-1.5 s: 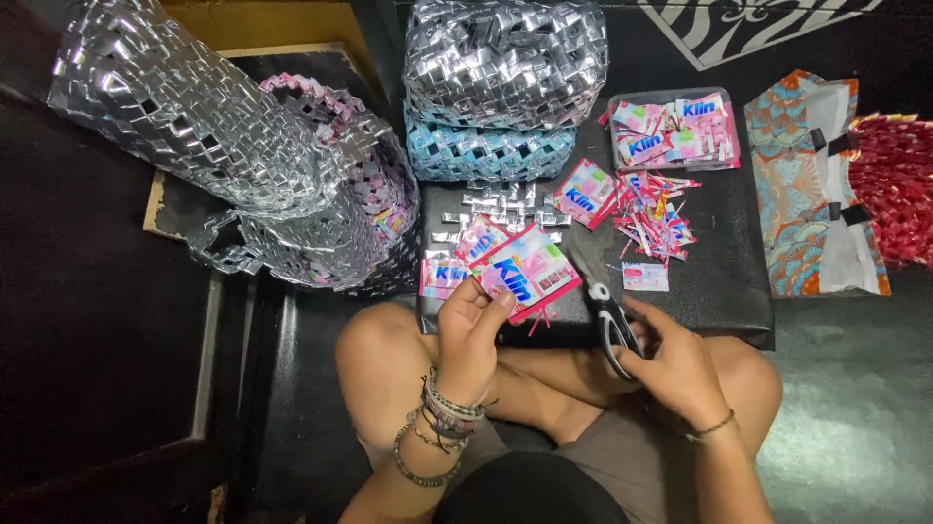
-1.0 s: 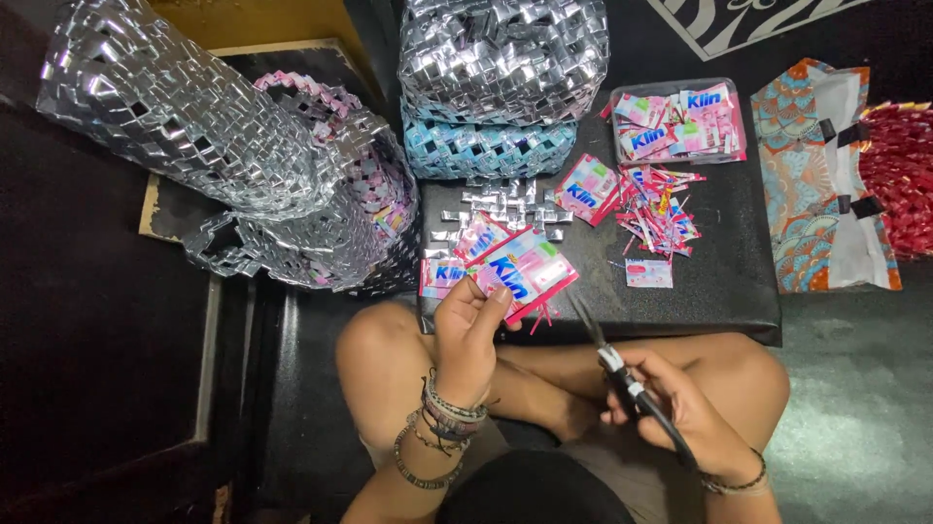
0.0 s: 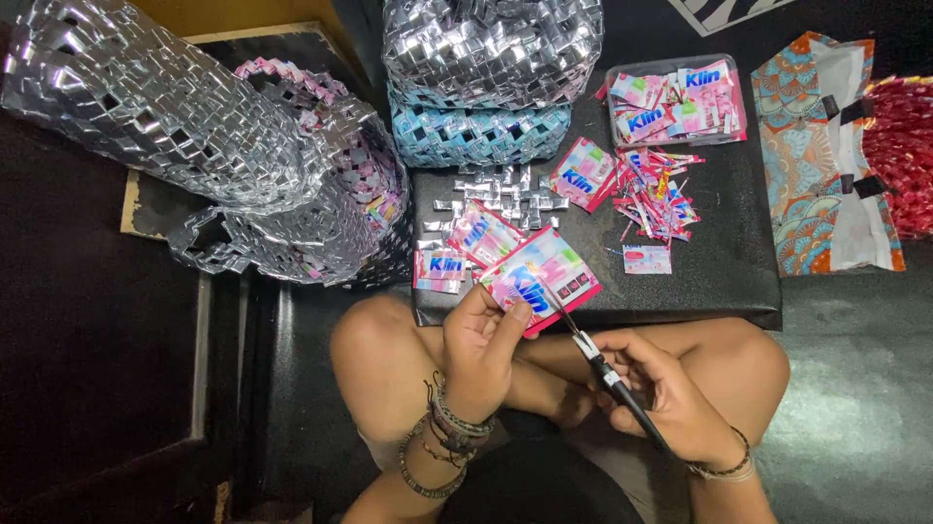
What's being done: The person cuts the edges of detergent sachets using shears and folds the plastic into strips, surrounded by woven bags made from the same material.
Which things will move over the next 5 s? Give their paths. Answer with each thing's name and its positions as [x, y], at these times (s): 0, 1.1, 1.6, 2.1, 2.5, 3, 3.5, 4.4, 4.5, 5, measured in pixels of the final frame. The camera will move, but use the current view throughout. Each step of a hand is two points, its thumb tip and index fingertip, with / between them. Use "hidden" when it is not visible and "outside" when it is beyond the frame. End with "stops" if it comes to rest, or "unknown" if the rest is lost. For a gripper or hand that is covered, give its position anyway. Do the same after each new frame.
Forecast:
black and grey scissors: [588, 348] [579, 342] [581, 341] [578, 336] [579, 333] [576, 332] [578, 329] [580, 296] [578, 295] [616, 264]
pink sachet with blue Klin logo: [538, 282] [528, 283] [532, 285] [532, 284] [536, 285] [536, 288] [535, 287] [541, 268] [538, 268] [501, 262]
red-edged pink sachet piece: hidden hidden hidden hidden hidden hidden hidden [562, 240] [556, 237] [574, 270]
left hand: [525, 312]/[524, 307] [512, 294]/[512, 281] [517, 296]/[515, 289] [519, 294]/[516, 281] [523, 294]/[520, 287] [522, 296]/[521, 278] [512, 280]/[513, 277] [525, 253]/[528, 255] [524, 251]/[527, 253] [480, 244]/[485, 245]
right hand: [605, 419]/[588, 348] [587, 403]/[582, 349] [588, 402]/[585, 348] [590, 395]/[585, 346] [586, 392]/[583, 342] [586, 390]/[582, 341] [587, 384]/[584, 339] [586, 347]/[582, 307] [585, 342]/[581, 305] [624, 318]/[645, 284]

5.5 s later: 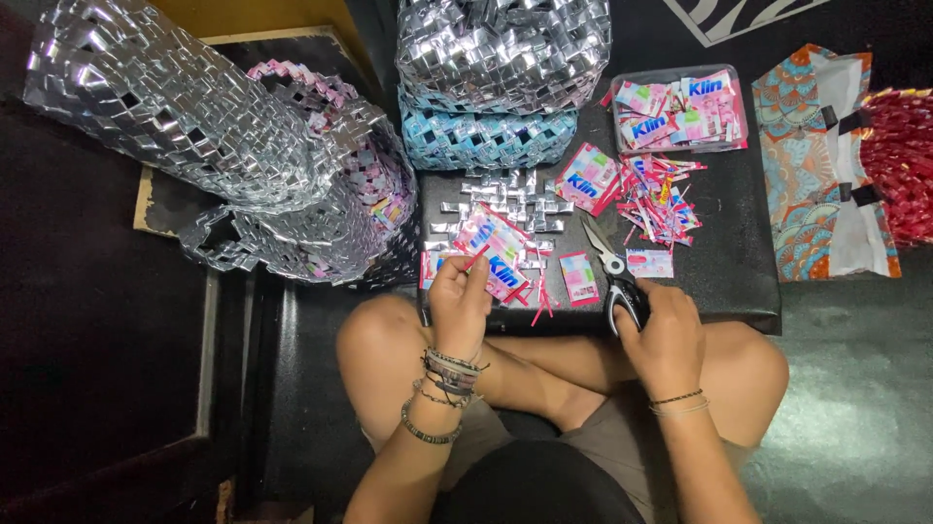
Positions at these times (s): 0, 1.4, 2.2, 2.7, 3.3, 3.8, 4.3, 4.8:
pink sachet with blue Klin logo: [503, 275] [519, 281] [531, 287] [534, 293] [544, 313] [545, 321] [550, 323] [558, 322]
small pale pink and blue sachet rectangle: [649, 263] [649, 263] [649, 264] [649, 274] [605, 313] [570, 327] [577, 324] [584, 324]
left hand: [480, 260]/[481, 266] [500, 285]/[495, 292] [517, 289]/[512, 298] [519, 293]/[513, 301] [533, 311]/[528, 315] [541, 320]/[544, 320] [542, 320]/[540, 320] [541, 312]/[546, 316]
right hand: [617, 312]/[639, 283] [654, 285]/[654, 255] [654, 280]/[663, 263] [654, 286]/[666, 282] [599, 318]/[605, 323] [583, 316]/[584, 332] [580, 338]/[577, 331] [590, 324]/[606, 298]

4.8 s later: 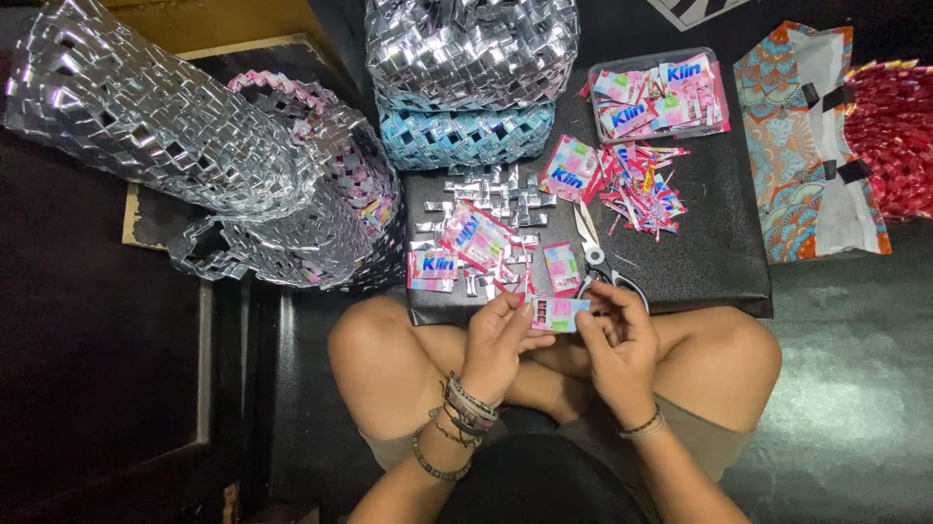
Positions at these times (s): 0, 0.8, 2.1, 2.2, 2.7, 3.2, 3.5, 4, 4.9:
left hand: [527, 306]/[534, 309] [518, 306]/[536, 302] [520, 307]/[538, 303] [520, 307]/[538, 303] [535, 313]/[540, 301] [538, 313]/[540, 301] [537, 314]/[541, 302] [536, 315]/[541, 304] [556, 325]/[555, 332]
right hand: [576, 314]/[591, 288] [571, 312]/[577, 310] [575, 312]/[582, 308] [575, 310]/[580, 307] [574, 313]/[578, 309] [574, 312]/[579, 308] [576, 312]/[581, 306] [582, 309]/[571, 297] [583, 306]/[583, 307]

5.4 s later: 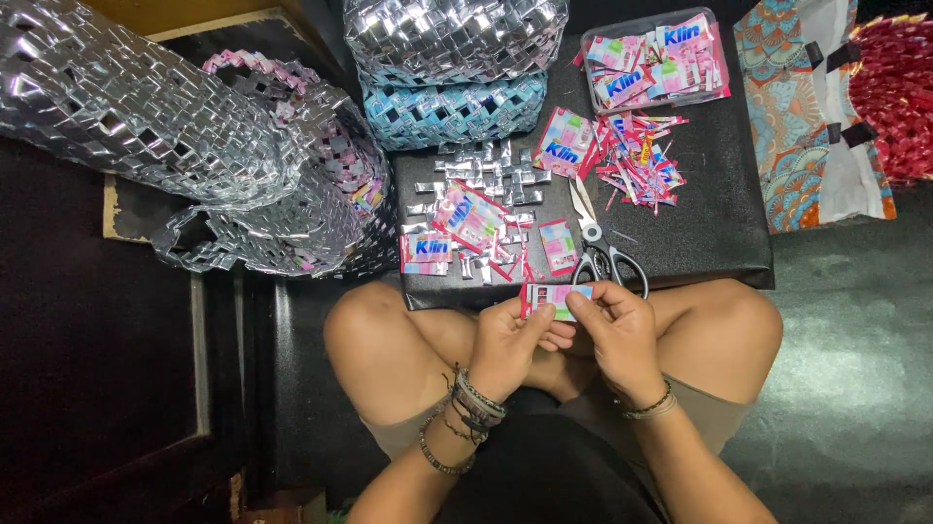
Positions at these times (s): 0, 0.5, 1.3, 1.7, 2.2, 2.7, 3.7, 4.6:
pink sachet with blue Klin logo: [551, 301] [553, 320] [549, 309] [543, 303] [541, 301] [540, 306] [548, 313] [522, 275]
small pale pink and blue sachet rectangle: [558, 301] [557, 318] [554, 303] [548, 297] [546, 295] [546, 298] [552, 309] [661, 238]
left hand: [549, 304]/[553, 323] [552, 307]/[551, 302] [551, 316]/[550, 315] [547, 310]/[548, 310] [545, 307]/[547, 305] [540, 307]/[550, 305] [537, 314]/[556, 308] [499, 291]/[508, 285]
right hand: [569, 294]/[569, 301] [568, 298]/[568, 312] [555, 303]/[561, 298] [555, 301]/[567, 276] [553, 303]/[568, 274] [545, 311]/[555, 274] [538, 325]/[544, 284] [657, 248]/[661, 252]

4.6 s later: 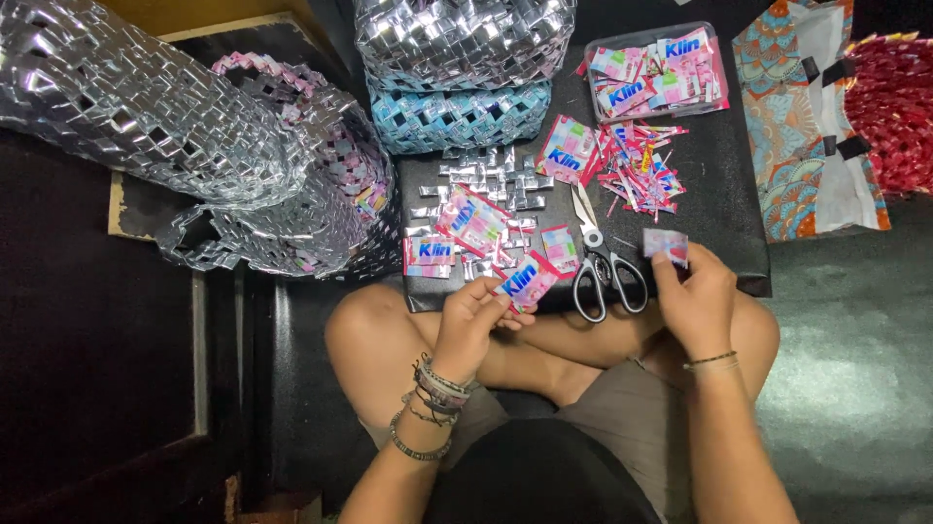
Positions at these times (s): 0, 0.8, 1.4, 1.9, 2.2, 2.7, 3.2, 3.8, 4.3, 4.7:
pink sachet with blue Klin logo: [526, 281] [525, 272] [533, 277] [539, 311] [532, 313] [529, 323] [531, 319] [531, 322] [543, 310] [513, 310]
small pale pink and blue sachet rectangle: [665, 246] [638, 236] stops
left hand: [503, 296]/[512, 290] [513, 291]/[516, 288] [523, 301]/[530, 304] [551, 309]/[550, 317] [547, 307]/[532, 340] [539, 308]/[540, 320] [535, 297]/[511, 340] [545, 312]/[525, 321] [543, 316]/[535, 314] [520, 311]/[534, 291]
right hand: [660, 257]/[664, 260] [541, 319]/[546, 276] [553, 326]/[555, 286] [550, 330]/[563, 272] [536, 333]/[536, 310] [546, 321]/[554, 355] [538, 331]/[548, 323] [538, 332]/[533, 342] [550, 323]/[546, 329] [530, 360]/[518, 337]

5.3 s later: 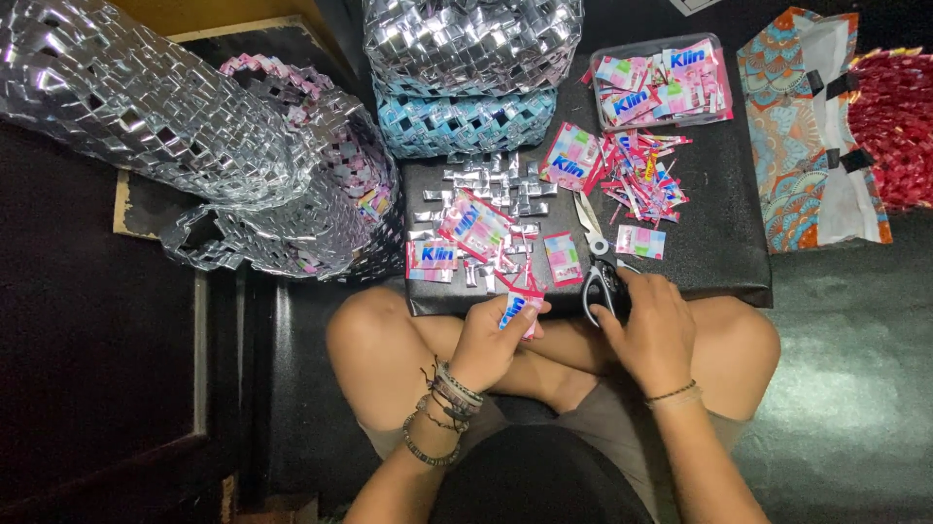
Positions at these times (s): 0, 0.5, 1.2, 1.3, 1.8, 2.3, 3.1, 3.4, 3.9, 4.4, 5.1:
black and grey scissors: [599, 249] [605, 257] [577, 335] [577, 335] [575, 336] [575, 337] [573, 334] [582, 320] [603, 262] stops
pink sachet with blue Klin logo: [520, 311] [526, 318] [513, 317] [513, 317] [515, 320] [516, 322] [523, 325] [521, 321] [516, 317] [542, 306] [561, 328]
left hand: [541, 307]/[546, 333] [550, 322]/[537, 355] [537, 322]/[518, 355] [536, 326]/[517, 357] [535, 328]/[517, 359] [538, 326]/[519, 359] [544, 332]/[525, 360] [545, 329]/[527, 359] [539, 325]/[532, 347] [540, 324]/[554, 315] [553, 356]/[557, 358]
right hand: [594, 311]/[621, 273] [617, 319]/[624, 273] [603, 389]/[587, 338] [605, 393]/[587, 339] [605, 391]/[585, 340] [601, 383]/[586, 343] [599, 379]/[585, 340] [604, 367]/[594, 323] [618, 310]/[630, 274] [597, 310]/[601, 283] [578, 325]/[565, 330]

